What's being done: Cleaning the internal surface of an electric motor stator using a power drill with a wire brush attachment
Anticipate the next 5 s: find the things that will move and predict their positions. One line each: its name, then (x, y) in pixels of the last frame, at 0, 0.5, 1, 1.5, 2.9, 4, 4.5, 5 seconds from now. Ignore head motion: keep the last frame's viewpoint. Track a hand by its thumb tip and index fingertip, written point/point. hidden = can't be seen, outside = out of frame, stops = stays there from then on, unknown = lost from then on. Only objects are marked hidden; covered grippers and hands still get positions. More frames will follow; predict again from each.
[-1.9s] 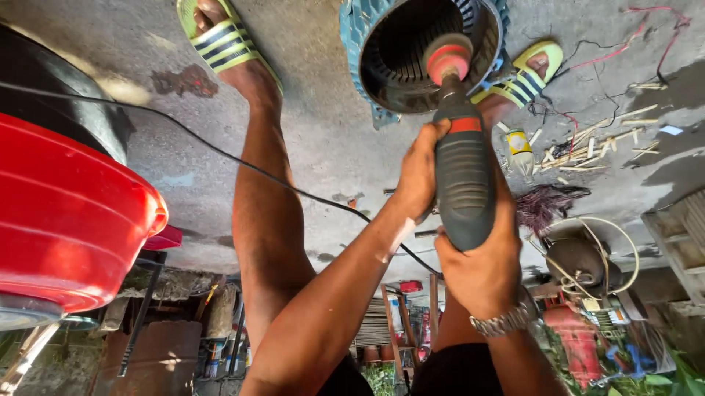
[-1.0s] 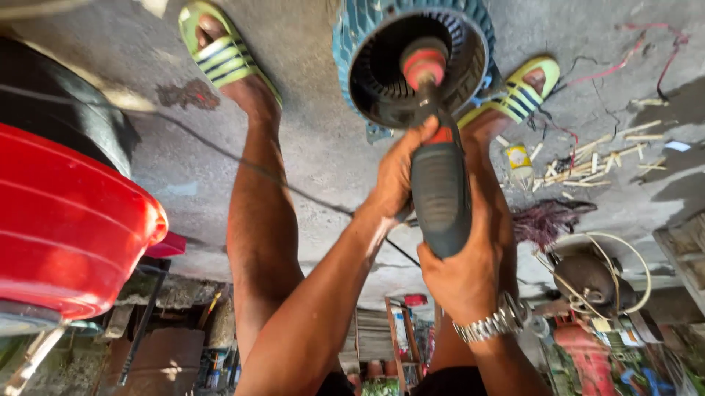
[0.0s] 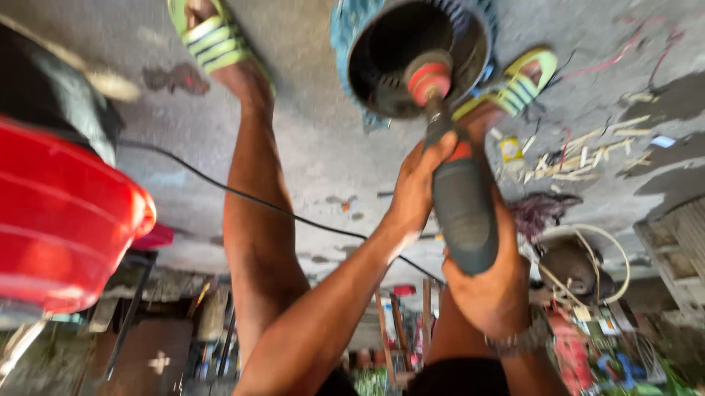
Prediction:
gray power drill with wire brush: (458, 178) (455, 166) (454, 147) (464, 155) (460, 138) (469, 138) stops
left hand: (446, 141)/(459, 149) (445, 118)/(449, 125) (445, 107)/(447, 118) (454, 108)/(462, 120) (461, 90)/(454, 110) (475, 91)/(456, 115) (459, 91)/(445, 118) (461, 88)/(447, 117)
right hand: (454, 258)/(493, 192) (444, 238)/(484, 175) (443, 223)/(485, 160) (447, 227)/(491, 169) (446, 219)/(486, 163) (451, 216)/(474, 183) (452, 218)/(471, 179) (456, 219)/(474, 177)

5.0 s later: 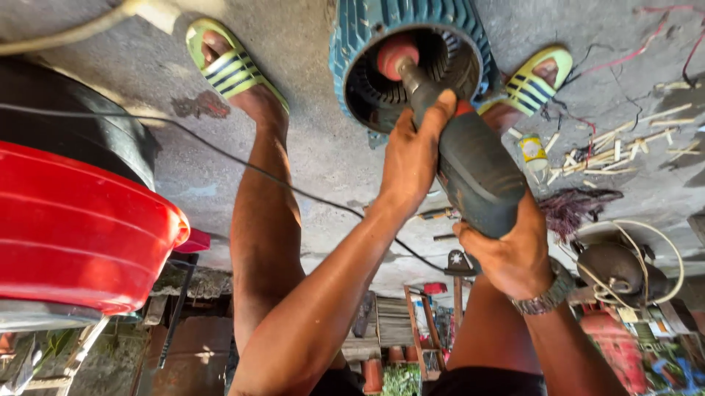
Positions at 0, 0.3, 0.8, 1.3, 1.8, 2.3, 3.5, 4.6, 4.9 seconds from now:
gray power drill with wire brush: (464, 143) (463, 147) (441, 131) (445, 196) (433, 192) (426, 198) (411, 193) (436, 175) (442, 179)
left hand: (450, 97)/(444, 124) (448, 101)/(443, 129) (413, 98)/(435, 117) (443, 154)/(454, 167) (441, 158)/(436, 175) (430, 158)/(426, 173) (398, 149)/(417, 160) (417, 139)/(442, 139) (415, 145)/(449, 140)
right hand: (457, 225)/(474, 183) (461, 231)/(474, 185) (453, 220)/(471, 132) (450, 271)/(485, 204) (459, 269)/(469, 201) (455, 277)/(460, 202) (447, 265)/(454, 182) (442, 249)/(477, 195) (448, 252)/(480, 200)

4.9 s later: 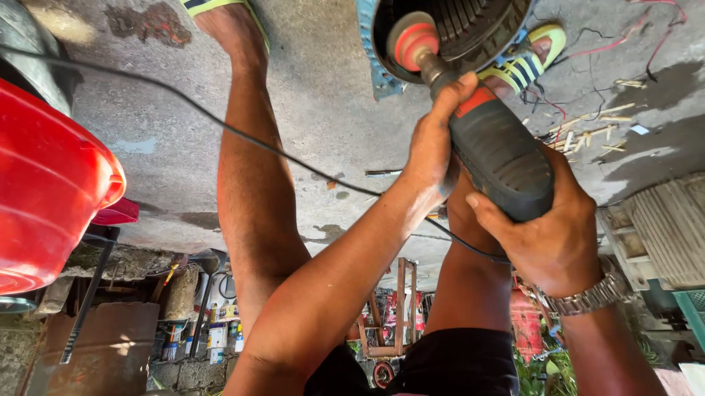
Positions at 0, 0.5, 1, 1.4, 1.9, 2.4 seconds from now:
gray power drill with wire brush: (481, 126) (485, 119) (491, 126) (492, 123) (502, 122) (498, 138)
left hand: (462, 83)/(485, 88) (466, 73)/(489, 77) (466, 79)/(489, 82) (468, 70)/(511, 83) (474, 71)/(502, 91) (479, 92)/(498, 115)
right hand: (479, 205)/(524, 150) (479, 199)/(525, 143) (485, 208)/(529, 154) (493, 203)/(536, 145) (496, 205)/(538, 157) (495, 218)/(534, 174)

